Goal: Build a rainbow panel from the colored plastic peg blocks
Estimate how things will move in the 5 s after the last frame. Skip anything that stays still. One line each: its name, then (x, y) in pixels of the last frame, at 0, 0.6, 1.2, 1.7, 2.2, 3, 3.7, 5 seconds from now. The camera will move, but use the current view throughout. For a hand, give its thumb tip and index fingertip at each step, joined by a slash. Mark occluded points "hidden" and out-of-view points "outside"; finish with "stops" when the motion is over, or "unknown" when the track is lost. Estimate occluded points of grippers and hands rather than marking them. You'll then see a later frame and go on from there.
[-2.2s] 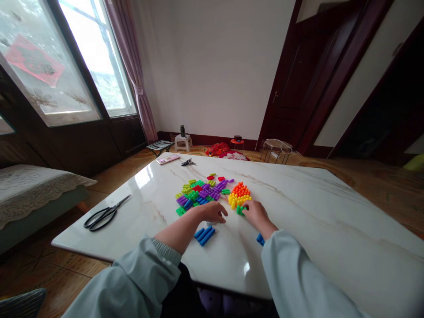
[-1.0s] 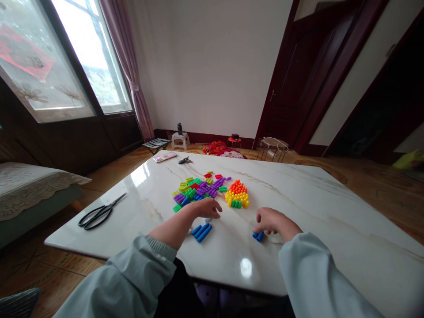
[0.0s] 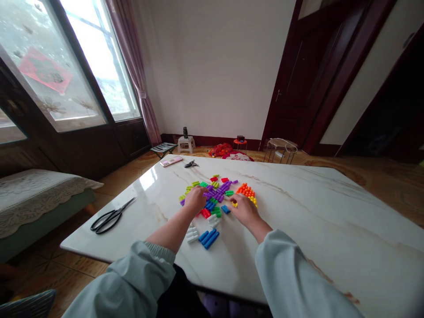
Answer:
bunch of blue peg blocks: hidden hidden (207, 205) (215, 195) (231, 189) (251, 195) (251, 197) (252, 201)
left hand: (204, 197)/(209, 192) (207, 201)/(206, 195) (204, 200)/(208, 195) (211, 197)/(216, 190) (229, 194)/(230, 190) unknown
right hand: (230, 206)/(229, 202) (233, 209)/(232, 208) (209, 210)/(209, 202) (219, 201)/(217, 197) (233, 196)/(235, 193) (254, 199)/(253, 196) (255, 201)/(253, 199) (253, 204)/(251, 202)

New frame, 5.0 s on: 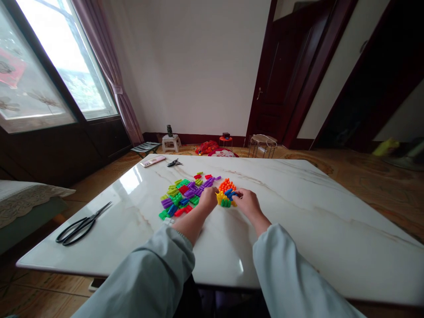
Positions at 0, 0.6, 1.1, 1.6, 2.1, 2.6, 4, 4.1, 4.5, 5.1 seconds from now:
bunch of blue peg blocks: (233, 194) (209, 216) (193, 232) stops
green peg block: hidden (200, 209) (200, 209) (197, 209) (200, 204) (221, 195) (229, 201) (224, 203) (238, 205) (238, 204)
bunch of green peg blocks: hidden hidden hidden hidden (179, 189) hidden (206, 202) stops
left hand: (214, 197)/(219, 193) (193, 193)/(198, 191) (179, 202)/(182, 192) (180, 203)/(186, 195) (180, 199)/(184, 193) unknown
right hand: (234, 197)/(232, 195) (215, 216)/(213, 215) (202, 199)/(201, 191) (202, 209)/(196, 205) (204, 205)/(202, 205) (224, 193)/(225, 191) (232, 201)/(229, 199) (226, 200)/(224, 199) (221, 196)/(221, 196) (215, 195)/(213, 193)

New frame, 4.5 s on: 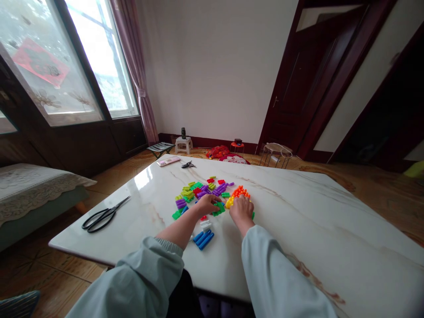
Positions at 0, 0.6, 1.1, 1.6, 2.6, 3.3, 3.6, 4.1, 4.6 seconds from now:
bunch of green peg blocks: (219, 208) (219, 206) (223, 211) (223, 221) (231, 209) stops
green peg block: hidden hidden (229, 209) (242, 227) (235, 221) (230, 215) (231, 214) (236, 211) (236, 211)
left hand: (220, 210)/(222, 202) (218, 207)/(221, 199) (221, 211)/(227, 203) (218, 220)/(228, 216) (226, 213)/(223, 213) (221, 218)/(224, 218) (220, 219)/(226, 216) (217, 204)/(221, 201) (221, 196)/(226, 192)
right hand: (234, 203)/(234, 203) (228, 201)/(227, 199) (229, 214)/(225, 211) (251, 231)/(244, 224) (242, 222)/(235, 219) (237, 227)/(232, 224) (234, 224)/(229, 219) (233, 229)/(230, 225) (230, 234)/(227, 224)

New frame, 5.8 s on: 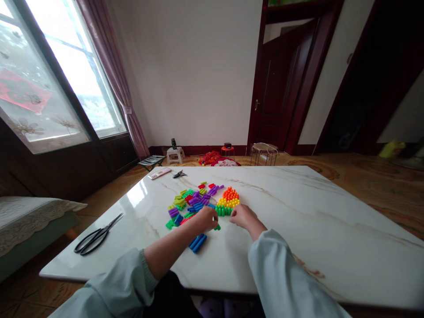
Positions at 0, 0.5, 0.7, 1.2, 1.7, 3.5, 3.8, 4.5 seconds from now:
green peg block: (217, 226) (219, 228) (218, 228) (221, 220) (231, 217) hidden hidden hidden
left hand: (214, 225)/(217, 226) (218, 231)/(222, 228) (217, 232)/(221, 227) (218, 223)/(220, 222) (220, 233)/(223, 227) (171, 221)/(176, 207) (175, 217)/(180, 209) (169, 234)/(182, 215)
right hand: (231, 219)/(230, 216) (239, 222)/(236, 219) (236, 224)/(232, 220) (223, 227)/(221, 222) (237, 218)/(233, 217) unknown

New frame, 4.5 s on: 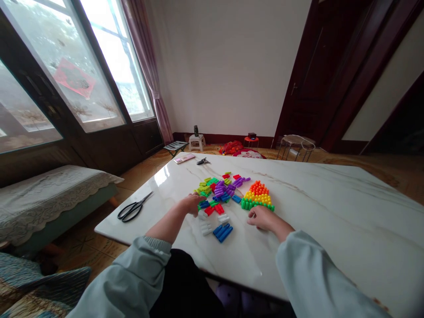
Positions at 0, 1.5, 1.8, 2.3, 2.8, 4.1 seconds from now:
green peg block: (197, 208) (248, 193) (263, 193) (269, 213) (266, 210) hidden
green peg block: hidden (238, 195) (244, 199) (241, 201) (238, 203) (247, 204)
left hand: (194, 217)/(206, 201) (250, 196)/(242, 189) (252, 205)/(249, 193) (236, 205)/(244, 199) (246, 196)/(243, 199) (242, 206)/(246, 205)

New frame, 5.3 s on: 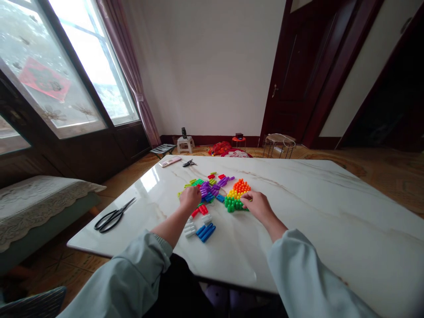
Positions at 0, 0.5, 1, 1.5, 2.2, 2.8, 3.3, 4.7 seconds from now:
bunch of green peg blocks: hidden hidden (196, 202) (197, 202) (198, 205) (203, 195) (221, 201) (244, 208)
left hand: (199, 194)/(200, 196) (187, 201)/(195, 191) (191, 199)/(197, 197) (198, 210)/(199, 202) (200, 212)/(199, 201) (207, 193)/(206, 189) (226, 193)/(231, 191) (223, 221)/(226, 212)
right hand: (242, 200)/(240, 200) (238, 201)/(237, 201) (237, 202)/(236, 202) (236, 202)/(235, 203) (235, 202)/(233, 203) (229, 202)/(227, 201) (225, 199)/(225, 191) (247, 215)/(249, 217)

